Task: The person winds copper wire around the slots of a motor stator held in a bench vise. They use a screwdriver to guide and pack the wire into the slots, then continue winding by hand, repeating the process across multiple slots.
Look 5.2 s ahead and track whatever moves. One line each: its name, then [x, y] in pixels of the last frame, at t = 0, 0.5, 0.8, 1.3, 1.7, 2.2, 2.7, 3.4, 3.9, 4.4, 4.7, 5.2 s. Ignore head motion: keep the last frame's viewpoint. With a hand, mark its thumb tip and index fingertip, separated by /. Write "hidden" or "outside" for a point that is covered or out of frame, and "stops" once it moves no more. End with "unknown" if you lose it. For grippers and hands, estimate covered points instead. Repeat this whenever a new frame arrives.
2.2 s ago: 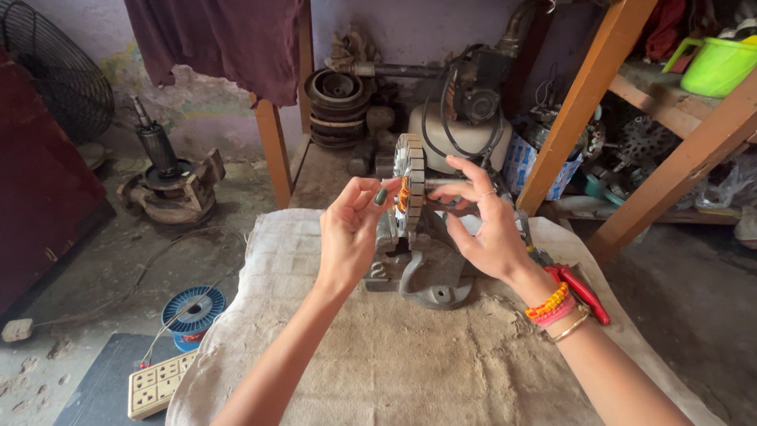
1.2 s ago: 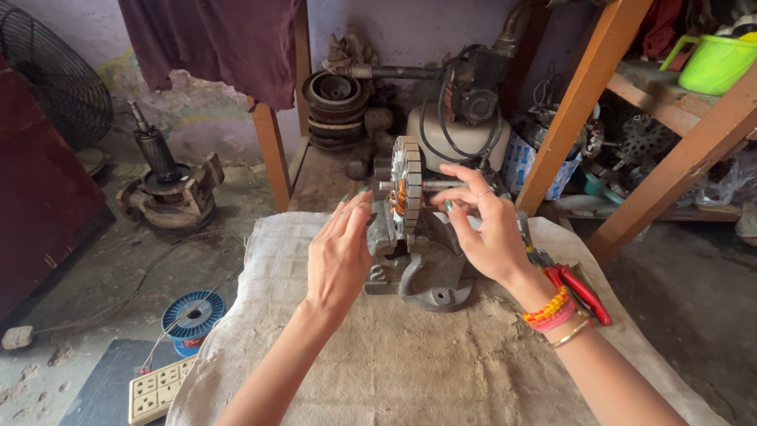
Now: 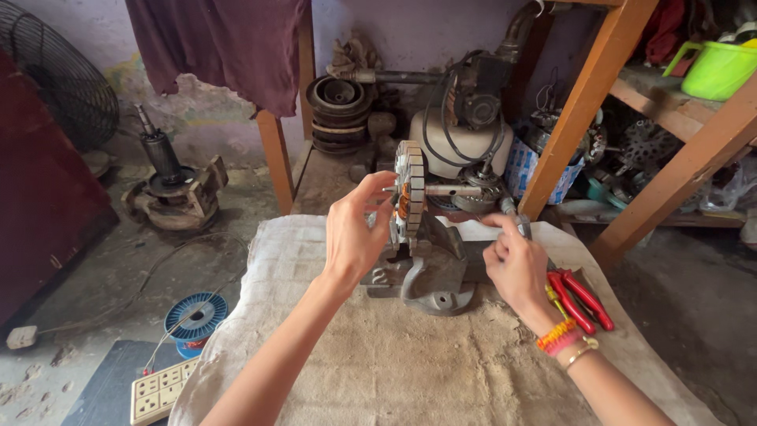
thin copper wire: [400, 199] [439, 226] [441, 228] [429, 220] [403, 190] [393, 192] [391, 201] [394, 203] [395, 202] [396, 203] [396, 203] [398, 197]
left hand: [386, 201]/[391, 175] [423, 245]/[431, 226] [422, 251]/[432, 233] [418, 228]/[423, 220] [368, 187]/[373, 194] [356, 189]/[358, 196] [372, 205]/[370, 183] [376, 208]/[380, 200] [382, 208]/[381, 194] [385, 211]/[381, 183] [380, 208]/[388, 198] [385, 198]/[385, 193]
right hand: [490, 247]/[487, 222] [464, 289]/[452, 246] [452, 270]/[448, 223] [457, 236]/[439, 187] [457, 222]/[439, 171] [448, 222]/[432, 170] [397, 218]/[409, 165] [409, 216]/[410, 160] [446, 203]/[449, 156] [457, 194]/[460, 166] [456, 195]/[457, 168] [459, 182]/[456, 175]

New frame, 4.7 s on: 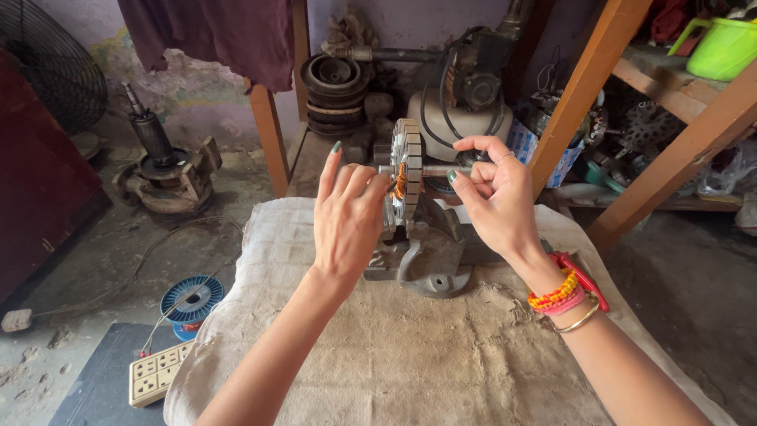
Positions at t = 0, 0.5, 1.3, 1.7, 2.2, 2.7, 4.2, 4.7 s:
thin copper wire: [393, 185] [395, 178] [395, 176] [394, 176] [395, 175] [394, 174] [431, 176] [434, 179]
left hand: [376, 190]/[384, 179] [381, 179]/[382, 174] [382, 173]/[383, 167] [381, 175]/[380, 155] [378, 175]/[378, 159] [369, 183]/[375, 159] [389, 175]/[382, 160] [383, 176]/[383, 161]
right hand: [454, 177]/[455, 149] [457, 163]/[454, 156] [460, 152]/[458, 148] [465, 161]/[462, 157] [468, 166]/[465, 160] [487, 158]/[483, 159] [489, 177]/[485, 179] [481, 170]/[474, 174]

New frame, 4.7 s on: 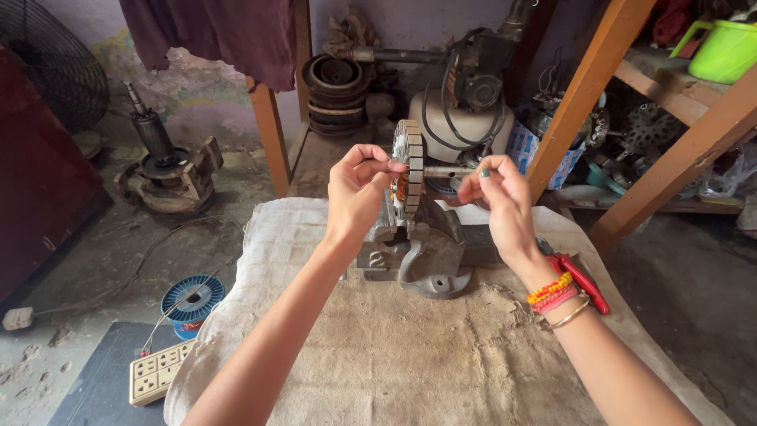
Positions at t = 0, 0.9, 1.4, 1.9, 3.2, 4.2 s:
thin copper wire: [435, 180] [442, 196] [463, 219] [464, 233] [389, 167] [404, 179]
left hand: [384, 176]/[384, 161] [391, 177]/[392, 166] [423, 233]/[449, 204] [437, 245]/[444, 232] [370, 172]/[390, 183] [395, 197]/[397, 161]
right hand: [482, 172]/[475, 175] [484, 207]/[479, 209] [485, 238]/[479, 244] [460, 210]/[437, 196] [449, 200]/[432, 180] [431, 192]/[430, 169]

